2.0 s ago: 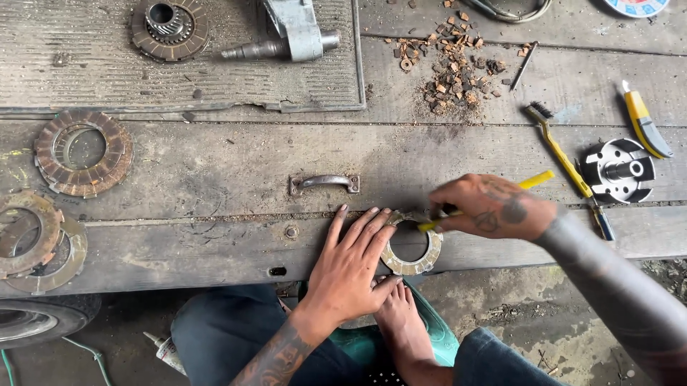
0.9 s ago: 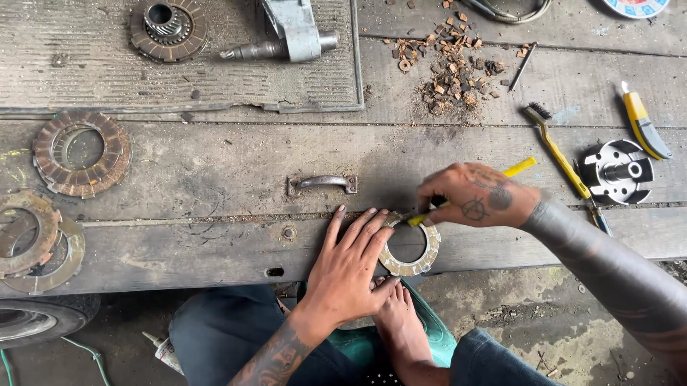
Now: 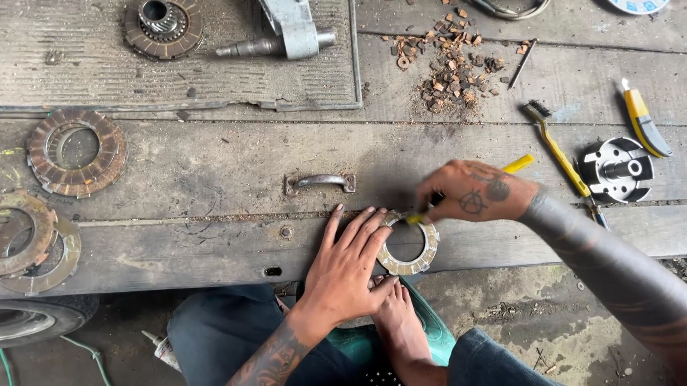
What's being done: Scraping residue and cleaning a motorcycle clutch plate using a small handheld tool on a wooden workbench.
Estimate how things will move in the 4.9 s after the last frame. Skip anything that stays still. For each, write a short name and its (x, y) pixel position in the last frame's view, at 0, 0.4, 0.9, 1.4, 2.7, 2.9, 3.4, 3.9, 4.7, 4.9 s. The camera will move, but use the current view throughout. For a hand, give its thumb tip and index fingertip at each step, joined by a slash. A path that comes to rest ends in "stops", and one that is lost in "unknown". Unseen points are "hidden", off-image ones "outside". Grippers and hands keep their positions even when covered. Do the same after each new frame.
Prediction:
small yellow-handled wire brush: (470, 190) (471, 200) (469, 191) (465, 195) (453, 188) (451, 195) (455, 186) (473, 168) (490, 202) (478, 207)
right hand: (425, 225)/(423, 217) (423, 227)/(419, 223) (425, 225)/(424, 218) (421, 235)/(419, 225) (423, 233)/(414, 221) (425, 235)/(417, 221) (423, 228)/(417, 213) (436, 209)/(431, 195) (438, 236)/(433, 219) (433, 235)/(430, 218)

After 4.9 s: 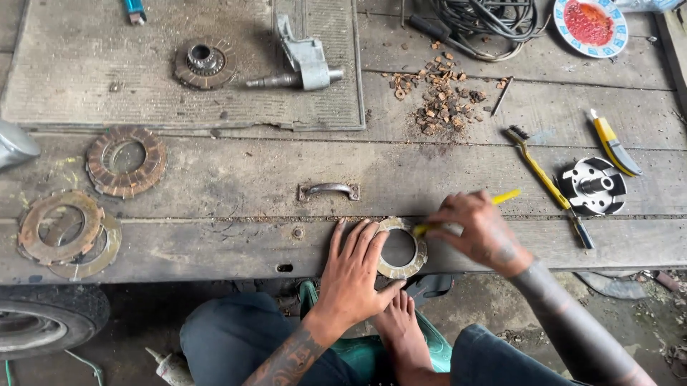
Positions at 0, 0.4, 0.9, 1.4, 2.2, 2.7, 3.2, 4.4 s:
small yellow-handled wire brush: (467, 211) (446, 205) (451, 195) (453, 200) (437, 208) (418, 228) (417, 225) (431, 209)
left hand: (404, 281)/(387, 229) (405, 282)/(384, 228) (406, 283)/(384, 229) (404, 280)/(384, 231) (403, 280)/(379, 229) (400, 278)/(370, 230) stops
right hand: (428, 237)/(425, 222) (411, 228)/(411, 213) (407, 224)/(408, 210) (410, 226)/(410, 212) (400, 226)/(400, 212) (382, 240)/(386, 234) (382, 244)/(380, 243) (386, 238)/(388, 234)

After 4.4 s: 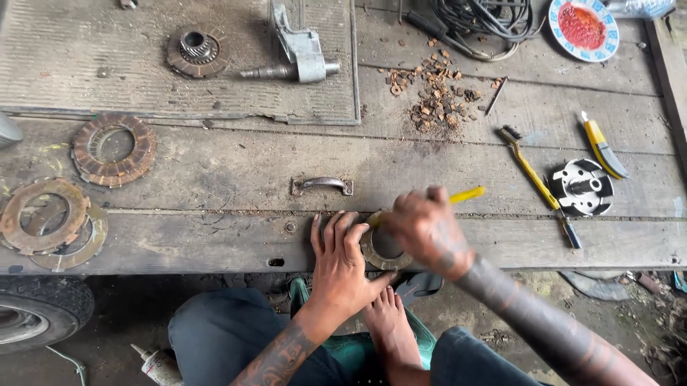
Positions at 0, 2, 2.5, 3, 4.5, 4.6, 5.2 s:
silver toothed clutch plate ring: (389, 240) outside outside outside outside outside outside
small yellow-handled wire brush: (426, 207) hidden outside outside outside outside outside
left hand: (390, 274)/(368, 229) outside unknown

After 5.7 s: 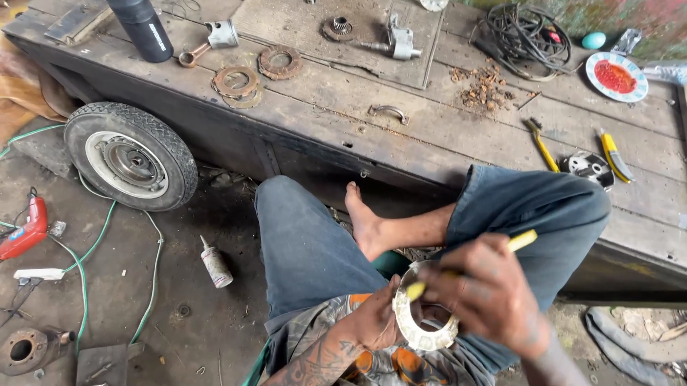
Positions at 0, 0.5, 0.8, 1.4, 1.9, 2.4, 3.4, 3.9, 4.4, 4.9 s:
silver toothed clutch plate ring: (427, 309) (434, 328) (438, 327) (432, 317) (434, 305) (428, 302) (428, 296) (430, 291) (431, 286) (419, 284)
small yellow-handled wire brush: (471, 264) (470, 266) (469, 264) (479, 256) (484, 259) (467, 278) (480, 278) (498, 289) (485, 297) (484, 302)
left hand: (397, 275)/(446, 285) (410, 290)/(458, 304) (421, 272)/(476, 313) (400, 287)/(461, 307) (401, 307)/(433, 260) (406, 321)/(429, 259) (407, 313)/(432, 271) (407, 334)/(436, 279) (407, 307)/(420, 251) (400, 312)/(406, 243)
right hand: (431, 296)/(421, 273) (442, 312)/(419, 294) (439, 314)/(417, 299) (441, 304)/(424, 283) (445, 276)/(436, 257) (442, 288)/(430, 270) (439, 311)/(423, 291) (450, 330)/(434, 305) (460, 321)/(448, 302) (461, 326)/(443, 305)

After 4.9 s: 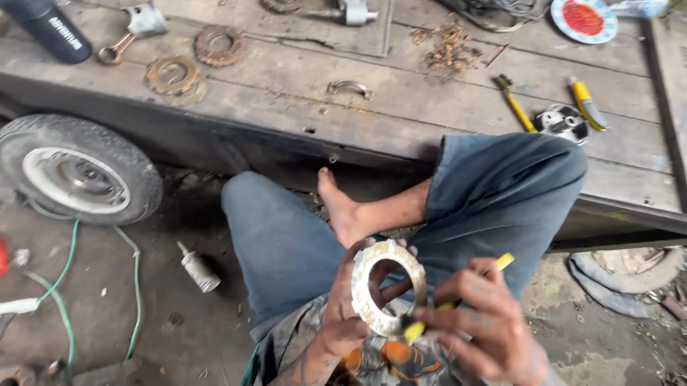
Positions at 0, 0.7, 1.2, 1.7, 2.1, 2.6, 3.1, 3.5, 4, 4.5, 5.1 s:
silver toothed clutch plate ring: (389, 287) (388, 288) (389, 275) (389, 285) (385, 286) (379, 279) (384, 279) (385, 280) (393, 284) (380, 281) (367, 271)
small yellow-handled wire brush: (459, 297) (477, 278) (472, 270) (468, 263) (473, 272) (464, 271) (456, 286) (458, 265) (452, 277) (460, 268) (456, 271)
left hand: (370, 324)/(373, 242) (354, 309)/(389, 235) (349, 298)/(392, 226) (349, 292)/(390, 235) (346, 302)/(392, 236) (344, 300)/(380, 230) (351, 297)/(383, 230) (355, 298)/(383, 232) (363, 307)/(390, 234) (349, 308)/(378, 230) (345, 302)/(349, 221)
right hand: (437, 327)/(417, 305) (446, 288)/(435, 282) unknown

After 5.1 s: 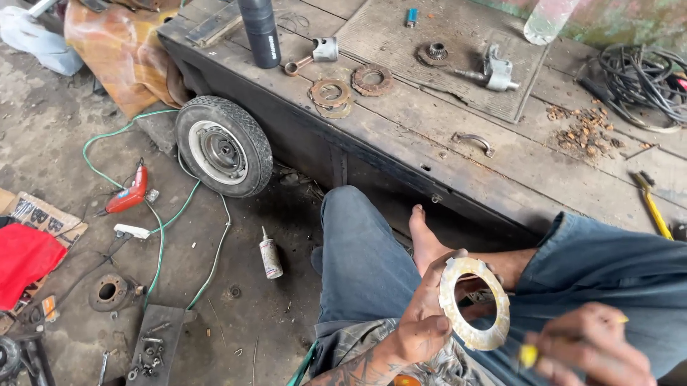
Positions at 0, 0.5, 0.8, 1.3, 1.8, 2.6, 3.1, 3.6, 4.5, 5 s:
silver toothed clutch plate ring: (474, 303) (486, 315) (483, 314) (481, 313) (476, 311) (481, 313) (477, 313) (476, 312) (475, 314) (469, 312)
small yellow-handled wire brush: (574, 337) (567, 326) (562, 327) (564, 339) (557, 336) (580, 319) (576, 321) (565, 332) (571, 327) (579, 313)
left hand: (450, 321)/(464, 254) (462, 341)/(481, 267) (460, 342)/(478, 269) (458, 337)/(474, 265) (452, 332)/(467, 261) (456, 329)/(474, 271) (445, 325)/(467, 265) (445, 315)/(467, 264) (450, 322)/(475, 266) (466, 308)/(491, 271)
right hand: (530, 347)/(526, 337) (521, 341)/(516, 330) (519, 334)/(513, 324) (524, 339)/(521, 328) (524, 350)/(518, 334) (529, 352)/(520, 334) (529, 350)/(515, 339) (511, 334)/(513, 342) (522, 346)/(511, 326) (534, 351)/(509, 326)

